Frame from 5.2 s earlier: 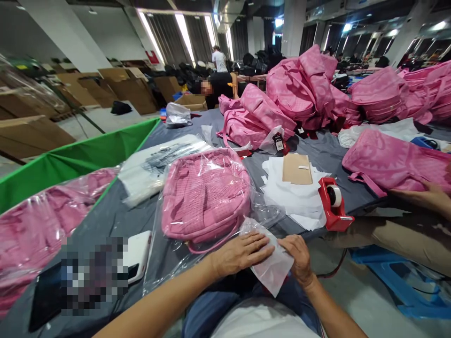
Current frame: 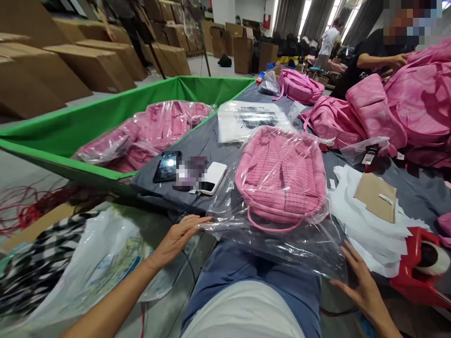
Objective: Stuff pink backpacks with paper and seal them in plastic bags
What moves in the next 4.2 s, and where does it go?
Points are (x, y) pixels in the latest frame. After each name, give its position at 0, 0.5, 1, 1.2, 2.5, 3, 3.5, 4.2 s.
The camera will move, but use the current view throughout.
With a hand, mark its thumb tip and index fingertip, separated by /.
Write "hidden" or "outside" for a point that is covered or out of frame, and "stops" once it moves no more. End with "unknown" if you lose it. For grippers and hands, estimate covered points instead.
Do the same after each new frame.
pink backpack in clear plastic bag: (282, 178) (281, 177) (280, 180) (281, 180) (268, 177) hidden hidden (277, 179)
left hand: (199, 227)/(210, 219) (199, 221)/(211, 219) (214, 200)/(215, 196) (236, 207)/(234, 197) (253, 204)/(252, 204) unknown
right hand: (334, 274)/(340, 250) (352, 265)/(340, 260) (352, 228)/(349, 233) (353, 231)/(350, 235) outside (450, 286)/(437, 295) (373, 271)/(368, 288) (301, 203)/(310, 200)

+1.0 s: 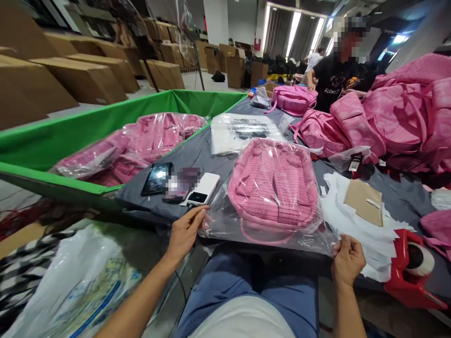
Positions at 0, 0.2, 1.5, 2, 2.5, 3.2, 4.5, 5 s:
pink backpack in clear plastic bag: (273, 188) (274, 188) (261, 185) hidden hidden (270, 187) (275, 186) (275, 185)
left hand: (206, 211)/(208, 207) (230, 218)/(227, 207) (247, 214)/(246, 213) unknown
right hand: (344, 232)/(341, 237) (345, 235)/(342, 239) (447, 287)/(444, 294) (437, 282)/(427, 294) (366, 274)/(363, 293) (294, 210)/(302, 206) unknown

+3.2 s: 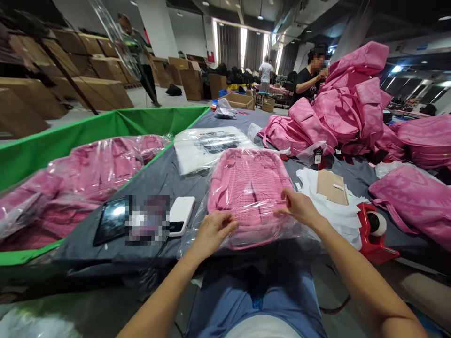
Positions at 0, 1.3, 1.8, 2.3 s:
left hand: (238, 222)/(230, 230) (220, 218)/(219, 221) (216, 223)/(216, 226) (218, 220)/(217, 224)

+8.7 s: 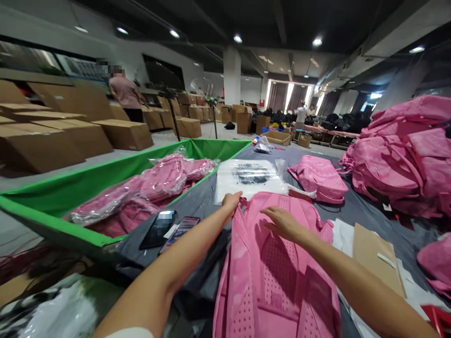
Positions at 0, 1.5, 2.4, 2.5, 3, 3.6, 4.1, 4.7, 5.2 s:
pink camouflage backpack: (278, 272) (273, 247) (274, 266) (274, 266) (280, 258) (274, 261) (276, 273) (272, 252) (274, 268)
left hand: (244, 191)/(241, 196) (235, 180)/(233, 182) (277, 201)/(273, 191) (286, 206)/(285, 196) (308, 231)/(312, 216) (336, 230)/(340, 230) (312, 292)/(310, 292) (272, 200)/(265, 193) (268, 214)/(270, 205)
right hand: (265, 222)/(260, 214) (249, 185)/(244, 184) (323, 221)/(325, 226) (322, 214)/(326, 220) (312, 230)/(315, 229) (347, 232)/(353, 233) (299, 202)/(303, 198) (286, 210)/(289, 200) (293, 219)/(289, 210)

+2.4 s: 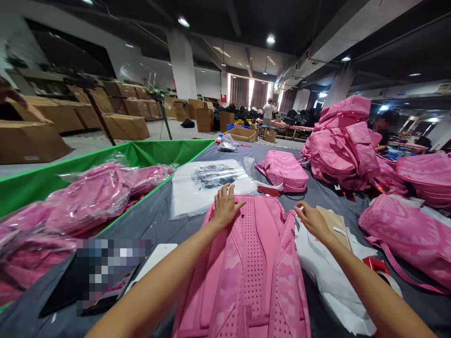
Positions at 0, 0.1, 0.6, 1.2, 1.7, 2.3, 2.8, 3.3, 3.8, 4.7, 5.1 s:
pink camouflage backpack: (247, 272) (248, 271) (251, 263) (243, 271) (246, 283) (245, 257) (248, 274) (251, 255) (249, 246) (251, 248) (247, 246)
left hand: (244, 202)/(239, 192) (254, 205)/(252, 195) (278, 225)/(280, 210) (300, 220)/(303, 219) (282, 292)/(281, 290) (239, 203)/(231, 196) (237, 217)/(237, 208) (300, 258)/(304, 259) (298, 272)/(302, 271) (298, 275)/(299, 276) (302, 268)/(304, 271)
right hand: (290, 213)/(291, 217) (289, 206)/(293, 211) (277, 228)/(280, 226) (306, 222)/(312, 221) (265, 200)/(269, 195) (255, 210)/(257, 199) (263, 217)/(258, 209) (270, 197)/(273, 198) (278, 203)/(278, 206) (284, 201)/(285, 206) (240, 197)/(240, 199)

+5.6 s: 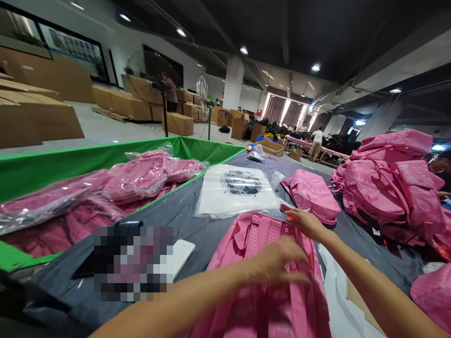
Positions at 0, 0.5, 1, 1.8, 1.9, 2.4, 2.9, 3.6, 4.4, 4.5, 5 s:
pink camouflage backpack: (264, 280) (259, 283) (257, 329) (258, 288) (260, 281) (258, 269) (263, 277) (256, 278) (252, 286) (252, 294) (256, 282)
left hand: (307, 281)/(309, 268) (256, 230)/(260, 225) (256, 236)/(256, 237) (268, 242)/(267, 230) (262, 240)/(263, 228) outside unknown
right hand: (285, 219)/(280, 214) (282, 248)/(285, 235) (276, 246)/(281, 244) (275, 245)/(273, 232) (264, 264)/(266, 244) (260, 259)/(262, 243) (243, 317)/(239, 315) (231, 330)/(238, 334) (254, 273)/(250, 252) (254, 274)/(251, 252) (260, 264)/(254, 256)

